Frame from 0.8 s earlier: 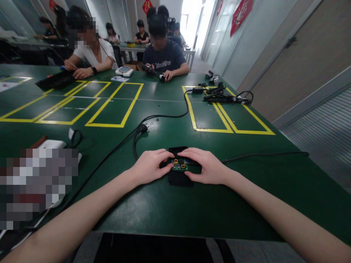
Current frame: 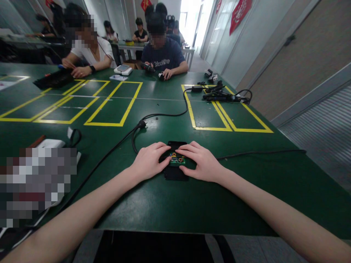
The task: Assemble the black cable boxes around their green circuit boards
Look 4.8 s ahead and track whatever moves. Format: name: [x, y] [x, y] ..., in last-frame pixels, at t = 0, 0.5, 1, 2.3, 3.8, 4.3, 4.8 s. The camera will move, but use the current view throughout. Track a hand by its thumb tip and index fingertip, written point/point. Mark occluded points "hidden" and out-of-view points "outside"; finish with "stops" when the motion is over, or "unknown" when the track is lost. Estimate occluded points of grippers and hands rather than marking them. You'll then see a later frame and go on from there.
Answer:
black cable box bottom shell: [177, 174] [177, 170] [178, 167] [178, 171] [179, 164] stops
left hand: [169, 157]/[171, 149] [169, 155]/[172, 148] [169, 154]/[172, 150] [163, 165]/[165, 166] [166, 161]/[168, 163] [166, 160]/[168, 160] [166, 160]/[169, 159]
right hand: [180, 166]/[173, 154] [182, 162]/[173, 152] [182, 161]/[172, 150] [189, 164]/[187, 165] [190, 161]/[192, 163] [191, 162]/[193, 161] [188, 165]/[192, 162]

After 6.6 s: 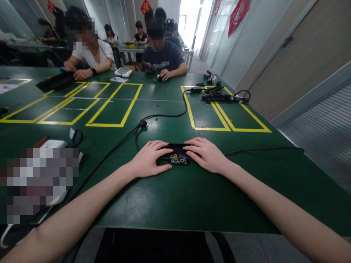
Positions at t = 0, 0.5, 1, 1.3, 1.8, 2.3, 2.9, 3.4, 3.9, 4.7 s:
black cable box lid: [177, 148] [178, 148] [178, 149] [178, 149] [179, 148] [179, 148] [180, 151] [179, 156] stops
left hand: [170, 166]/[173, 152] [169, 167]/[173, 154] [170, 167]/[174, 154] [170, 167]/[173, 154] [170, 167]/[174, 155] [170, 167]/[174, 156] [170, 167]/[173, 158] [170, 167]/[166, 165] [169, 167]/[171, 156] [170, 166]/[171, 159]
right hand: [186, 152]/[181, 151] [188, 152]/[185, 154] [188, 153]/[186, 156] [189, 151]/[186, 152] [189, 150]/[187, 150] [189, 150]/[183, 147] [189, 150]/[185, 150] [188, 159]/[187, 157] [188, 164]/[185, 161] [189, 165]/[183, 163]

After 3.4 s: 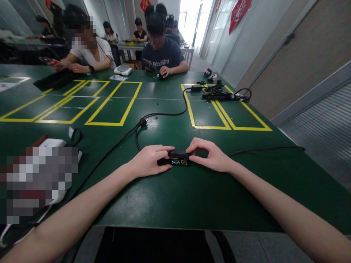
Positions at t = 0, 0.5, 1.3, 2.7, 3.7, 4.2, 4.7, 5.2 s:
left hand: [170, 166]/[166, 164] [169, 166]/[172, 155] [170, 165]/[171, 158] [173, 165]/[172, 158] [174, 169]/[173, 163] [180, 169]/[177, 157] [178, 167]/[170, 161] [177, 165]/[169, 160]
right hand: [188, 158]/[187, 156] [189, 163]/[185, 160] [189, 164]/[184, 162] [187, 166]/[181, 161] [183, 170]/[179, 160] [184, 165]/[179, 158] [186, 161]/[175, 155] [184, 166]/[174, 154]

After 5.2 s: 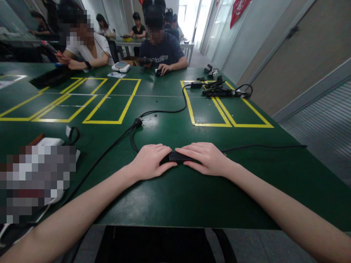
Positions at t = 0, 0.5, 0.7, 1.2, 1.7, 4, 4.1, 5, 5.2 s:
green circuit board with black power cable: hidden hidden hidden hidden hidden hidden [219, 126] [179, 163] [178, 162]
black cable box bottom shell: [179, 160] [228, 113] [263, 107] [273, 113] [254, 123] hidden [213, 132] [179, 177] [178, 177]
black cable box lid: [179, 156] [229, 108] [264, 101] [274, 109] [256, 119] hidden [225, 127] [173, 153] [175, 149]
left hand: [176, 163]/[168, 159] [170, 155]/[179, 147] [174, 161]/[179, 153] [173, 163]/[177, 158] [172, 162]/[177, 158] [175, 165]/[177, 163] [174, 165]/[176, 163] [177, 169]/[174, 161] [178, 169]/[173, 157]
right hand: [184, 164]/[174, 152] [233, 115]/[228, 102] [264, 106]/[264, 94] [262, 114]/[273, 106] [248, 121]/[254, 122] unknown

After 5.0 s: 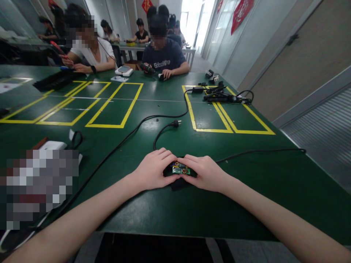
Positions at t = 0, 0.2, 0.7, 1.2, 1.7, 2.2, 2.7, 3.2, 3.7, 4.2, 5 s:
green circuit board with black power cable: [180, 169] [179, 167] [176, 166] [176, 163] [176, 159] [176, 157] [176, 160] [176, 159] [178, 163] [179, 169] [177, 162]
black cable box bottom shell: [180, 183] [179, 183] [179, 183] [179, 180] [178, 171] [178, 169] [179, 172] [179, 172] [179, 172] [180, 174] [177, 167]
black cable box lid: [174, 159] [177, 155] [175, 152] [175, 149] stops
left hand: [178, 174]/[175, 166] [179, 175]/[175, 163] [175, 170]/[171, 162] [172, 165]/[171, 158] [168, 159]/[171, 156] [167, 157]/[171, 154] [167, 158]/[172, 154] [165, 158]/[164, 159] [163, 162]/[165, 163] [163, 169]/[166, 168] [164, 163]/[165, 164]
right hand: [180, 174]/[175, 162] [180, 173]/[173, 162] [180, 173]/[172, 164] [181, 171]/[172, 156] [182, 162]/[174, 156] [181, 161]/[174, 150] [180, 163]/[174, 152] [193, 157]/[196, 160] [193, 160]/[197, 163] [193, 165]/[196, 168] [189, 164]/[186, 163]

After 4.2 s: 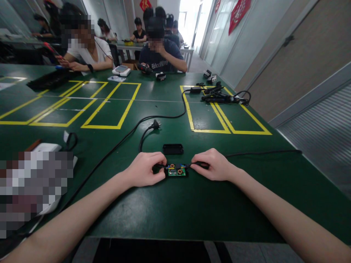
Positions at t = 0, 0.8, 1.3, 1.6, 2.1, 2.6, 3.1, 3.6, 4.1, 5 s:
green circuit board with black power cable: [177, 170] [174, 164] [174, 164] [175, 164] [175, 163] [175, 161] [175, 163] [175, 164] [175, 165] hidden
black cable box bottom shell: [178, 175] [175, 168] [175, 168] [176, 168] [175, 168] [175, 165] [175, 167] [175, 168] [175, 169] [175, 164]
black cable box lid: [173, 149] [173, 149] [173, 149] [173, 149] [173, 149] [173, 149] [174, 151] [175, 151] [176, 156] [175, 158]
left hand: [161, 170]/[164, 169] [161, 164]/[163, 166] [161, 164]/[161, 169] [162, 165]/[163, 168] [163, 163]/[162, 168] [164, 162]/[165, 162] [168, 172]/[170, 156] [168, 172]/[170, 157] [167, 171]/[161, 162] [169, 165]/[171, 157]
right hand: [191, 166]/[194, 169] [187, 165]/[184, 164] [188, 164]/[184, 165] [187, 164]/[185, 165] [187, 164]/[186, 164] [186, 154]/[178, 144] [185, 154]/[179, 155] [185, 156]/[179, 146] [186, 155]/[180, 152] [182, 164]/[175, 157]

